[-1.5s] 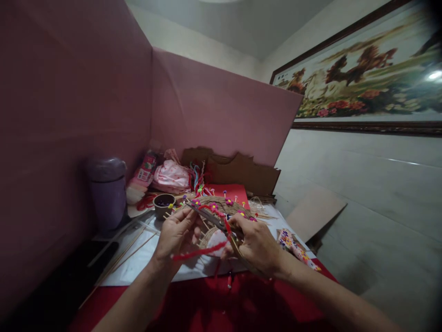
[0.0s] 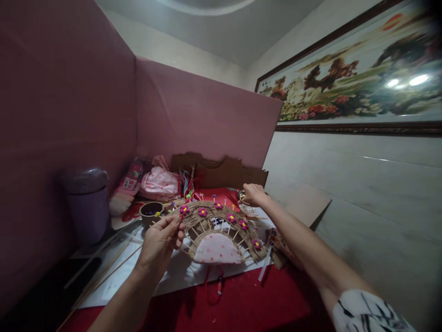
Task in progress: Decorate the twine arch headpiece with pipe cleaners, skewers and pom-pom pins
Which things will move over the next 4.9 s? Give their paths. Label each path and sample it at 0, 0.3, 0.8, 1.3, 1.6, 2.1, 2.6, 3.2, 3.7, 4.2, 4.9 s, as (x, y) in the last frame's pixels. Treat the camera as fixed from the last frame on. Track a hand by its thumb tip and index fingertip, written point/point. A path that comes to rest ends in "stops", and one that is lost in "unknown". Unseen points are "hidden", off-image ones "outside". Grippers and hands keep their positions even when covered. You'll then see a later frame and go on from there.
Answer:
gold-handled scissors: (244, 197) (240, 206) (244, 211) stops
long red pipe cleaner: (233, 192) (229, 201) hidden hidden hidden hidden hidden hidden hidden hidden hidden
small red pipe cleaner piece: (181, 217) (186, 220) (191, 222) (194, 224) (196, 227) (200, 236) (202, 241) (202, 239) (201, 239) (204, 240) (208, 241)
left hand: (185, 218)/(181, 218) (188, 219)/(184, 219) (194, 221)/(192, 224) (196, 224)/(194, 228) (198, 227)/(198, 233) (201, 232)/(198, 250) (205, 241)/(198, 251) (205, 236)/(199, 247) (204, 237)/(198, 246) (210, 249)/(201, 257) (208, 239)/(204, 248)
right hand: (240, 198)/(245, 189) (237, 205)/(238, 200) (216, 217)/(209, 215) (205, 238)/(191, 227) (204, 238)/(192, 233) (202, 243)/(202, 240) (203, 247)/(203, 244) (206, 242)/(203, 243) (208, 247)/(201, 244) (205, 258)/(198, 259) (210, 242)/(206, 243)

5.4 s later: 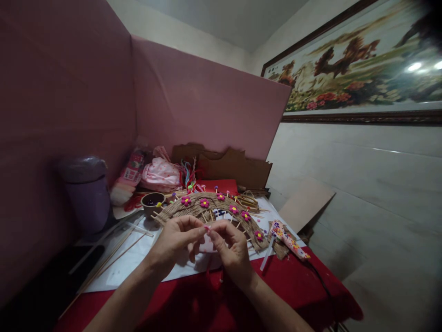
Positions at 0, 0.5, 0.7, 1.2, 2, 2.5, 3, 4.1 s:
small red pipe cleaner piece: (207, 230) (209, 233) (207, 235) (206, 239) (205, 238) (205, 237) hidden (205, 233)
left hand: (207, 227)/(204, 233) (210, 232)/(205, 240) (210, 233)/(204, 241) (210, 237)/(205, 246) (211, 243)/(202, 253) (209, 237)/(201, 243) (212, 237)/(202, 243) (207, 230)/(200, 238)
right hand: (212, 233)/(209, 235) (212, 238)/(209, 238) (211, 238)/(207, 240) (209, 241)/(209, 245) (205, 243)/(206, 248) (210, 241)/(204, 240) (212, 245)/(205, 250) (207, 236)/(204, 233)

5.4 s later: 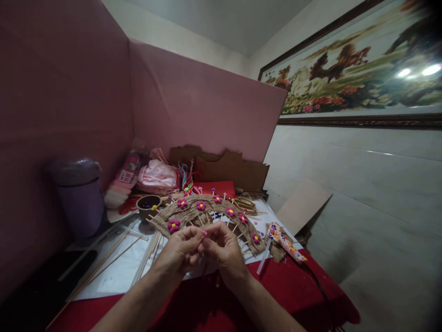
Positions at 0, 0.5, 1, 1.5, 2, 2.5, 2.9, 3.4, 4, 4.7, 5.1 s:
small red pipe cleaner piece: (204, 234) (206, 234) (206, 235) (207, 242) (207, 239) (208, 241) (208, 244) (205, 239) stops
left hand: (207, 231)/(201, 240) (208, 230)/(202, 241) (209, 234)/(203, 242) (213, 239)/(204, 246) (211, 236)/(203, 243) (211, 239)/(204, 246) (214, 240)/(205, 249) (206, 228)/(202, 244) (209, 236)/(205, 235) stops
right hand: (203, 239)/(207, 235) (204, 239)/(207, 234) (204, 239)/(208, 236) (209, 244)/(212, 241) (208, 242)/(210, 242) (209, 245)/(210, 245) (210, 245)/(212, 247) (207, 240)/(211, 239) (210, 240)/(208, 237) (212, 240)/(211, 239) (212, 241)/(208, 242)

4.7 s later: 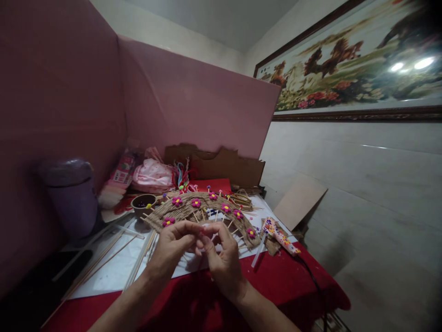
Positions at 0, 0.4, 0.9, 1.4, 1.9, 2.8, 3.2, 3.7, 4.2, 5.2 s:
left hand: (203, 235)/(204, 232) (205, 233)/(201, 232) (207, 233)/(205, 238) (203, 236)/(204, 242) (205, 231)/(202, 238) (203, 231)/(203, 243) (205, 235)/(203, 244) (206, 239)/(201, 246) (205, 238)/(202, 247) (206, 234)/(204, 238)
right hand: (206, 236)/(204, 235) (206, 237)/(202, 238) (207, 234)/(203, 234) (206, 237)/(201, 240) (206, 233)/(202, 235) (205, 234)/(203, 234) (204, 237)/(203, 239) (205, 238)/(205, 245) (204, 239)/(205, 242) (207, 235)/(205, 236)

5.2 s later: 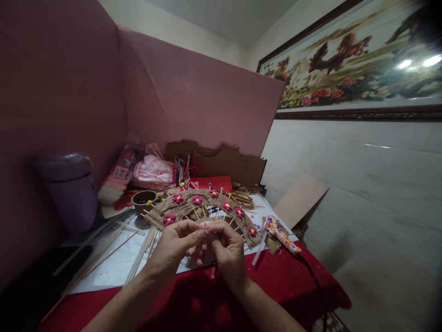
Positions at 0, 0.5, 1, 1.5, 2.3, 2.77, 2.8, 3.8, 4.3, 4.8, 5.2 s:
small red pipe cleaner piece: (207, 231) (207, 230) (206, 236) (207, 231) (203, 234) (204, 237) (204, 237) (203, 234) (205, 233) (194, 225) (143, 207)
left hand: (207, 232)/(205, 236) (209, 233)/(204, 234) (207, 239)/(207, 244) (207, 235)/(208, 232) (203, 236)/(204, 229) (205, 238)/(202, 238) (206, 238)/(202, 239) (204, 233)/(204, 234) (200, 235)/(209, 236) (186, 223)/(190, 228) (133, 206)/(140, 207)
right hand: (208, 233)/(206, 234) (210, 231)/(208, 229) (207, 234)/(208, 240) (209, 229)/(207, 237) (205, 236)/(204, 237) (207, 240)/(204, 244) (208, 240)/(205, 245) (208, 236)/(203, 236) (209, 235)/(205, 237) (210, 237)/(206, 236) (205, 244)/(202, 245)

